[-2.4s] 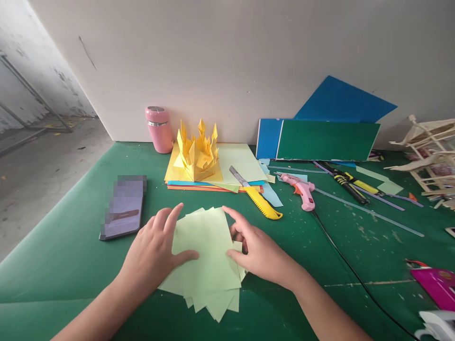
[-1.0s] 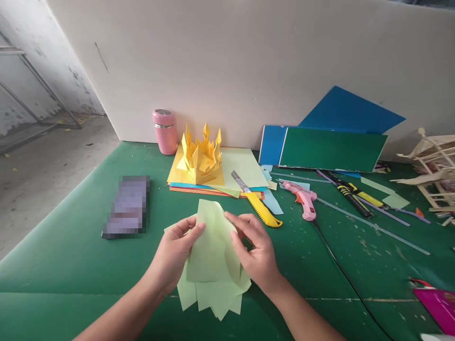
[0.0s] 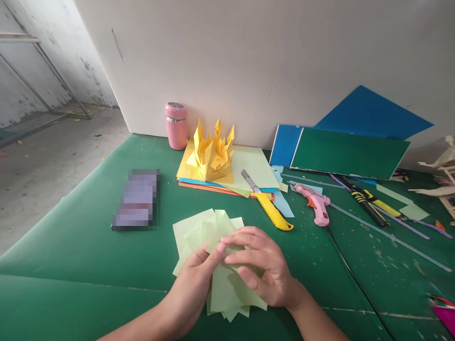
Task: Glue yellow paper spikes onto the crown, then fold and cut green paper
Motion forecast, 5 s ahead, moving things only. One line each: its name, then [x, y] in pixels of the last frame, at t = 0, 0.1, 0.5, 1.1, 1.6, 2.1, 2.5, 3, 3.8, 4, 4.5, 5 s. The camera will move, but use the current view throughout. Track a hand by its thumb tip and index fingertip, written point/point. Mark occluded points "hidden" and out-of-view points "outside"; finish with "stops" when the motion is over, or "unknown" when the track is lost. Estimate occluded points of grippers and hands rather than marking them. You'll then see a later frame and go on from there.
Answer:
light green paper sheet: [229, 268] [231, 266] [236, 275] [235, 271] [225, 259] [233, 265] [235, 263] stops
left hand: [230, 241]/[236, 240] [231, 241]/[237, 243] [242, 254]/[242, 261] [234, 243]/[231, 264] [229, 240]/[225, 231] [231, 248]/[225, 239] [230, 251]/[223, 242] [231, 250]/[224, 245] [230, 249]/[224, 245] [231, 246]/[225, 247] [229, 246]/[224, 246] [226, 248]/[224, 249]
right hand: [239, 265]/[224, 263] [250, 247]/[240, 250] [236, 252]/[235, 247] [232, 241]/[233, 244] [227, 244]/[228, 251] [230, 241]/[223, 237] [230, 242]/[226, 239] [229, 244]/[226, 240] [227, 245]/[224, 237] [227, 244]/[223, 238] [231, 239]/[224, 235] [233, 234]/[229, 235]

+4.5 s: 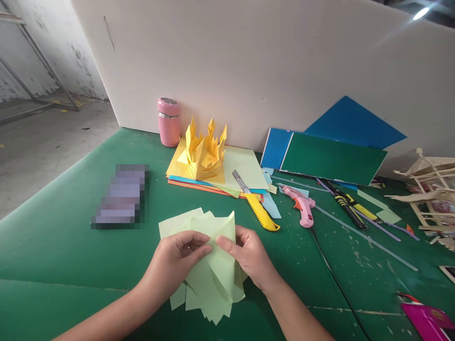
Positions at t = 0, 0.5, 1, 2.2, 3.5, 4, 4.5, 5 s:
light green paper sheet: [220, 261] [221, 262] [220, 262] [220, 270] [211, 253] [206, 244] [202, 248] [199, 249]
left hand: [214, 246]/[209, 246] [211, 247]/[209, 249] [209, 248]/[220, 249] [206, 252]/[223, 248] [201, 239]/[212, 230] [197, 240]/[211, 233] [194, 247]/[208, 235] [190, 261]/[210, 234]
right hand: [216, 239]/[210, 234] [219, 233]/[215, 235] [217, 235]/[217, 240] [229, 223]/[232, 237] [223, 233]/[219, 220] [215, 247]/[201, 242] [212, 248]/[200, 244] [209, 253]/[194, 249]

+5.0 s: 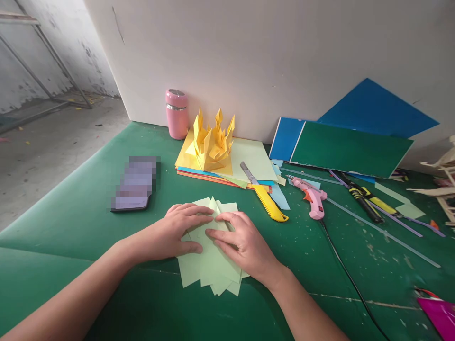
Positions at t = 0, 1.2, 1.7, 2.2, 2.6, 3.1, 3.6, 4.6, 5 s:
light green paper sheet: [207, 234] [207, 234] [208, 232] [214, 230] [214, 232] [218, 236] [218, 234] [218, 233] [223, 234]
left hand: [199, 245]/[218, 221] [198, 245]/[216, 221] [210, 227]/[213, 224] [205, 225]/[211, 224] [204, 224]/[210, 223] [205, 224]/[210, 224] [209, 219]/[211, 228] [208, 220]/[224, 221] [217, 216]/[221, 217]
right hand: [217, 238]/[203, 234] [216, 238]/[203, 234] [216, 238]/[204, 236] [222, 217]/[211, 208] [225, 220]/[215, 216] [254, 250]/[240, 259] [254, 250]/[250, 265] [225, 237]/[229, 230] [230, 225]/[232, 232]

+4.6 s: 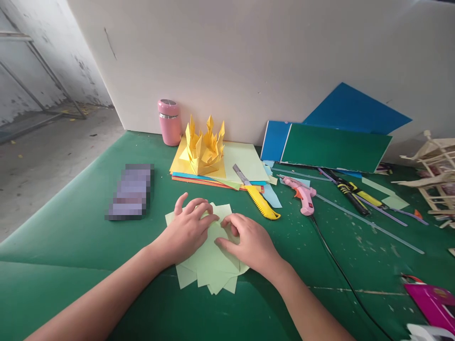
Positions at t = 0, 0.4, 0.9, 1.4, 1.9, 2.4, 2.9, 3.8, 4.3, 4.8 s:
light green paper sheet: [213, 235] [217, 235] [224, 225] [218, 220] [214, 231] [211, 231] [212, 230] [216, 222] stops
left hand: [203, 223]/[219, 223] [210, 219]/[214, 219] [189, 201]/[194, 207] [207, 220]/[216, 222] [204, 226]/[212, 228] [189, 204]/[192, 195] [172, 196]/[175, 184] [203, 228]/[214, 223] [201, 226]/[215, 229] [203, 227]/[217, 231]
right hand: [220, 239]/[223, 232] [223, 227]/[225, 232] [237, 215]/[236, 224] [229, 234]/[216, 232] [234, 232]/[225, 240] [226, 239]/[223, 245] [225, 237]/[222, 241] [222, 224]/[223, 214] [225, 221]/[224, 218] [229, 229]/[221, 233]

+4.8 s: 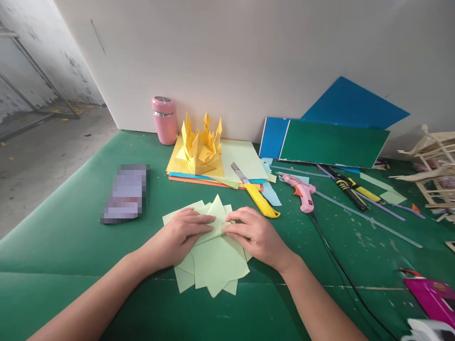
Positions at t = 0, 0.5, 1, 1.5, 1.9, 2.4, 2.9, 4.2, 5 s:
right hand: [228, 230]/[221, 234] [228, 234]/[218, 235] [228, 237]/[216, 234] [227, 241]/[216, 237] [235, 235]/[221, 233] [232, 238]/[221, 236] [237, 234]/[223, 236] [232, 240]/[223, 236] [200, 259]/[189, 252]

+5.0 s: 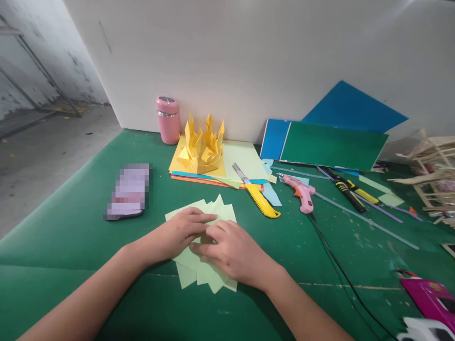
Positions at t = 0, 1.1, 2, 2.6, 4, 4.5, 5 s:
yellow utility knife: [255, 192] [255, 192] [255, 192] [255, 192] [246, 213] [255, 216] [255, 219]
left hand: [200, 231]/[218, 235] [194, 226]/[221, 219] [202, 227]/[220, 221] [202, 230]/[214, 232] [203, 233]/[214, 238] [206, 234]/[217, 236] [202, 233]/[221, 224]
right hand: [202, 256]/[192, 249] [209, 247]/[198, 240] [209, 248]/[197, 240] [225, 243]/[216, 243] [257, 221]/[248, 203] [264, 220]/[234, 215] [251, 222]/[233, 219]

